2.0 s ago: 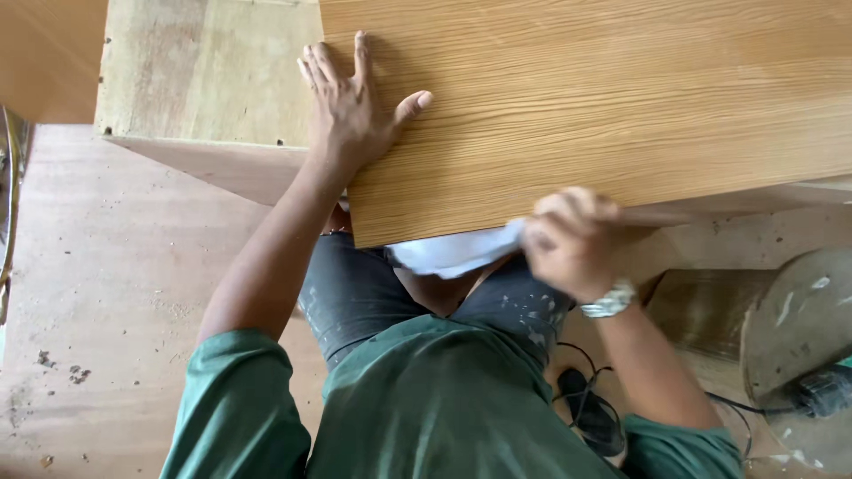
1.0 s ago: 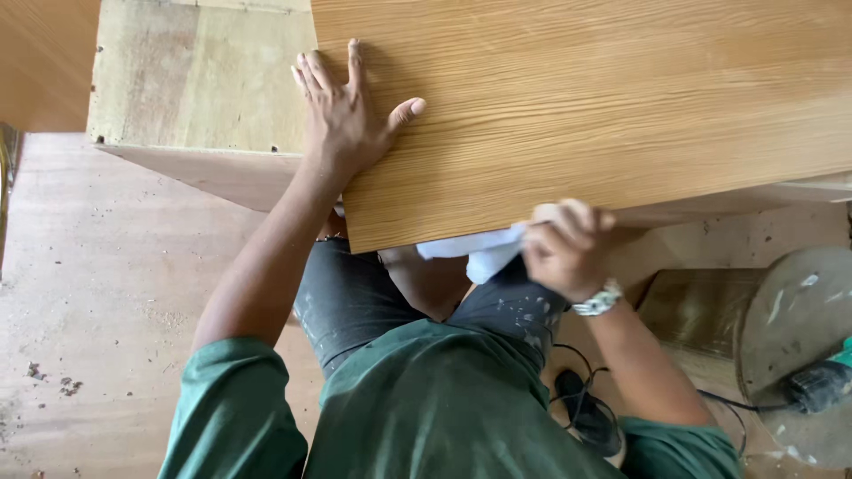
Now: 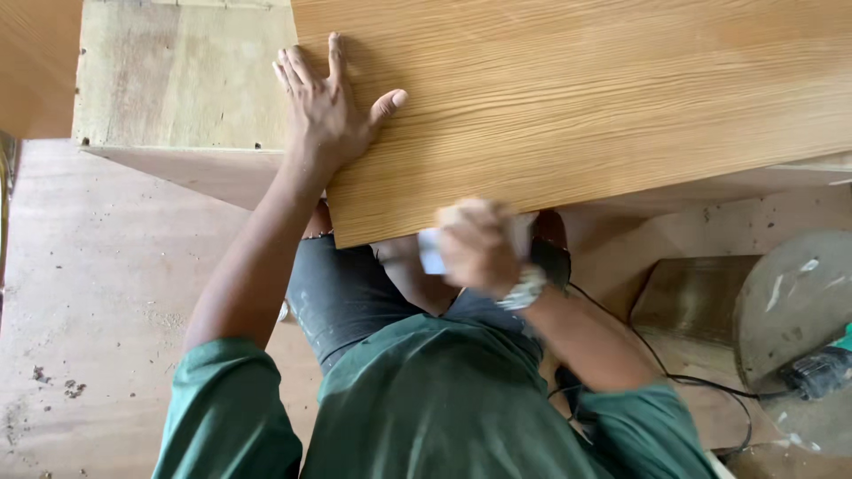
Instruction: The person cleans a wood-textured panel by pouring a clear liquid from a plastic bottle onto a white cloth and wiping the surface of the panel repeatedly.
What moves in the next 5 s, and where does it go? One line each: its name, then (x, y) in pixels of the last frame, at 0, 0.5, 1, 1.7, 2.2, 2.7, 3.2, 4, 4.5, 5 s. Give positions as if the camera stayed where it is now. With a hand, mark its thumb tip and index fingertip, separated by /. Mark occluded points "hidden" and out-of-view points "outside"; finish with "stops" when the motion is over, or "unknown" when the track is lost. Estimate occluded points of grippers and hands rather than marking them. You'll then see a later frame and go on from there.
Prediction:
white cloth: (434, 250) (475, 245) (531, 230) (467, 243) (467, 244) (563, 181) (648, 150) (540, 35) (523, 5) (645, 136)
left hand: (402, 94)/(330, 37) (461, 210)/(430, 149) (477, 225)/(462, 198) (448, 223)/(436, 208) (451, 216)/(435, 204) (361, 223)/(376, 228) (368, 168)/(312, 138) (376, 173)/(297, 128) (375, 156)/(294, 115) (352, 175)/(264, 130)
right hand: (443, 238)/(442, 238) (541, 206)/(537, 209) (581, 199)/(577, 197) (481, 213)/(477, 216) (490, 213)/(485, 217) (475, 196)/(450, 176) (635, 64)/(637, 35) (507, 9)/outside outside (705, 77)/(713, 91)

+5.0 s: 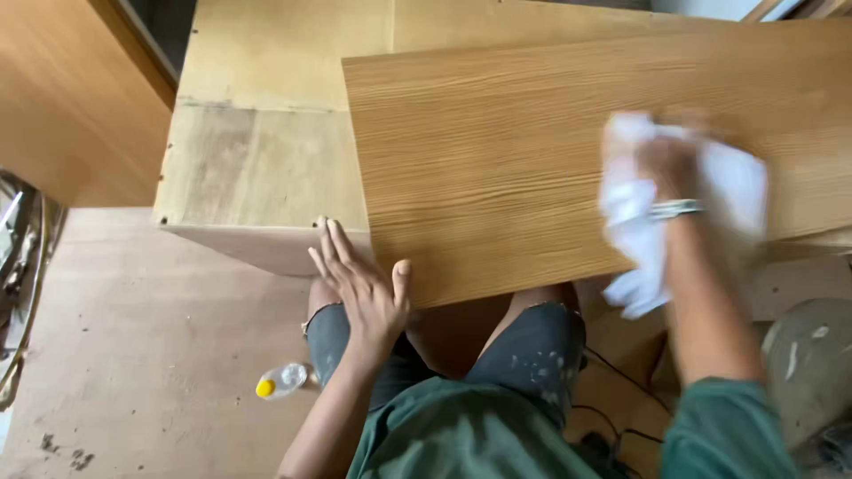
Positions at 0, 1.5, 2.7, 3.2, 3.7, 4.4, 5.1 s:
white cloth: (646, 213) (517, 271) (558, 307) (686, 262) (534, 264) (629, 280) (523, 342)
wood-textured panel: (612, 153) (612, 153) (610, 183) (548, 174) (509, 174) (513, 180) (513, 180)
left hand: (406, 260)/(333, 222) (464, 363)/(461, 354) (422, 295)/(410, 281) (269, 279)/(276, 285) (352, 284)/(348, 294) (417, 337)/(416, 340) (295, 367)/(254, 380)
right hand: (695, 165)/(702, 177) (453, 311)/(446, 278) (576, 277)/(567, 262) (618, 275)/(621, 247) (498, 286)/(473, 269) (576, 287)/(576, 279) (585, 322)/(581, 296)

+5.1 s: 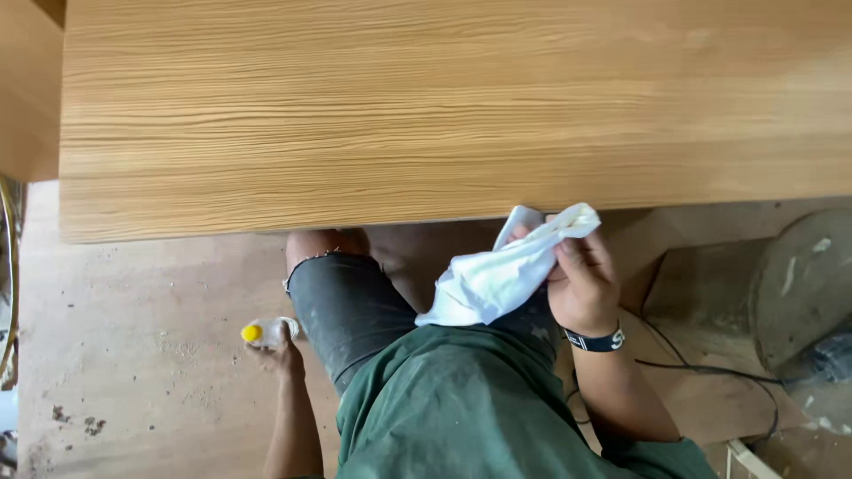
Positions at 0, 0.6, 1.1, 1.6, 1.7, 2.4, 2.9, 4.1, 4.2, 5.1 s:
white cloth: (499, 273) (487, 312) (504, 321) (498, 310) (499, 309) (622, 243) (477, 239) (480, 244) (509, 249) (479, 233)
clear plastic bottle with yellow cap: (270, 333) (408, 313) (404, 286) (402, 274) (403, 272) (389, 43) stops
left hand: (286, 321)/(247, 336) (414, 333)/(392, 265) (425, 301)/(454, 235) (423, 273)/(448, 232) (424, 273)/(449, 231) (437, 55)/outside (371, 148)/(297, 70) (326, 133)/(257, 83) stops
right hand: (564, 245)/(560, 218) (516, 278)/(499, 250) (533, 275)/(518, 253) (529, 252)/(514, 236) (532, 252)/(517, 236) (549, 217)/(525, 202) (505, 223)/(480, 215) (485, 242)/(484, 219) (532, 228)/(521, 216) (376, 234)/(370, 228)

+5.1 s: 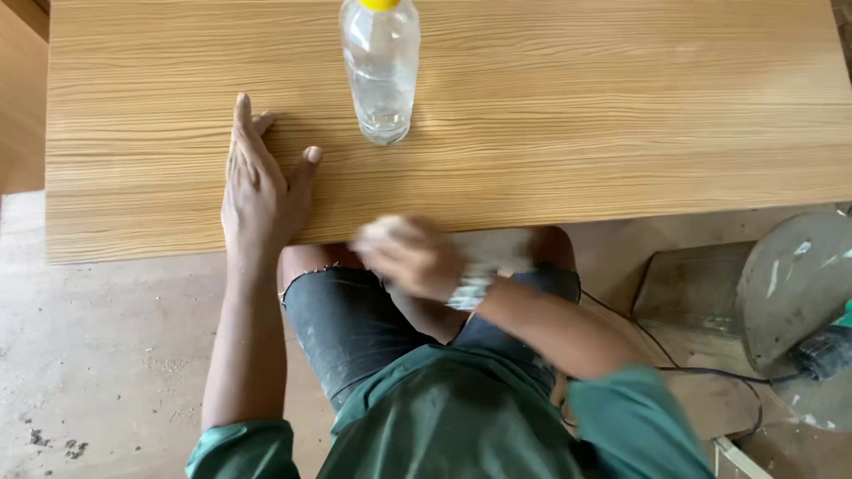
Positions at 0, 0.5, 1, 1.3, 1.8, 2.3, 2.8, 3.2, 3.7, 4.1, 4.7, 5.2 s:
white cloth: (473, 249) (535, 254) (348, 267) (535, 250) (420, 257) (575, 243) (462, 229) (452, 263) (462, 246) (520, 260) (594, 238) (747, 231)
left hand: (318, 148)/(242, 102) (321, 151)/(245, 103) (324, 155)/(251, 98) (329, 159)/(254, 97) (299, 140)/(237, 98) (279, 152)/(243, 132) (461, 260)/(446, 231) (311, 269)/(258, 239) (346, 265)/(335, 239) (453, 262)/(454, 230) (586, 227)/(596, 177) (595, 227)/(620, 166)
right hand: (369, 251)/(363, 245) (577, 229)/(567, 224) (362, 250)/(349, 244) (616, 213)/(604, 210) (311, 239)/(309, 244) (632, 222)/(637, 222) (463, 222)/(468, 232) (533, 219)/(534, 226) (339, 241)/(339, 241) (613, 216)/(605, 220) (637, 216)/(640, 211) (792, 222)/(782, 213)

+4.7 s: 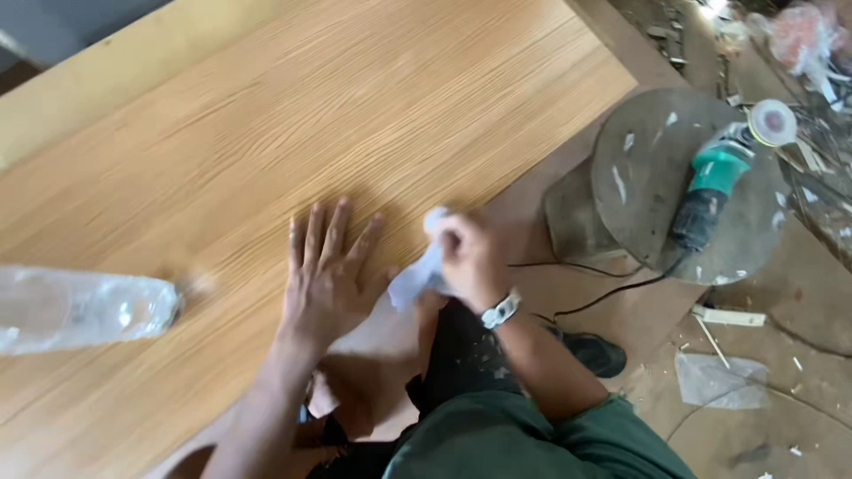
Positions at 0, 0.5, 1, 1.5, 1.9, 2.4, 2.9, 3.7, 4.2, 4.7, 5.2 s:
white cloth: (419, 270) (555, 168) (580, 151) (560, 167) (539, 191) (532, 186) (483, 223) (454, 237) (360, 303) (336, 339) (350, 330)
left hand: (398, 274)/(381, 222) (398, 274)/(382, 212) (397, 273)/(383, 214) (394, 279)/(383, 216) (393, 281)/(391, 232) (364, 321)/(371, 300) (342, 334)/(351, 316) (306, 332)/(315, 307) (346, 342)/(360, 315) (284, 332)/(276, 307) (310, 332)/(305, 320)
right hand: (444, 227)/(440, 225) (581, 141)/(569, 139) (639, 85)/(633, 95) (622, 87)/(620, 101) (609, 99)/(608, 112) (566, 134)/(556, 135) (522, 173)/(510, 175) (465, 219)/(458, 226) (366, 292)/(361, 298) (347, 303)/(346, 308) (349, 302)/(349, 303)

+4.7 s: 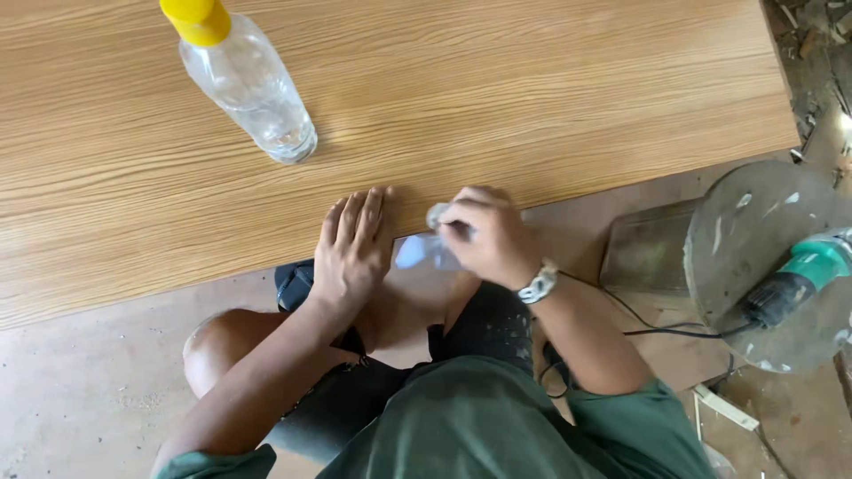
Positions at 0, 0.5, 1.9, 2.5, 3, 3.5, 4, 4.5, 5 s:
white cloth: (426, 247) (442, 245) (412, 255) (431, 240) (352, 252) (510, 231) (485, 235) (393, 263) (376, 255)
left hand: (387, 219)/(392, 194) (406, 231)/(407, 218) (345, 272)/(358, 247) (280, 248)/(275, 203) (289, 250)/(275, 207) (354, 255)/(367, 234) (409, 258)/(416, 244) (348, 255)/(350, 251) (347, 270)/(358, 261)
right hand: (451, 221)/(448, 224) (452, 220)/(453, 221) (424, 252)/(413, 239) (455, 232)/(443, 228) (375, 257)/(365, 249) (536, 214)/(526, 216) (527, 216)/(529, 208) (414, 229)/(414, 232) (377, 236)/(382, 243)

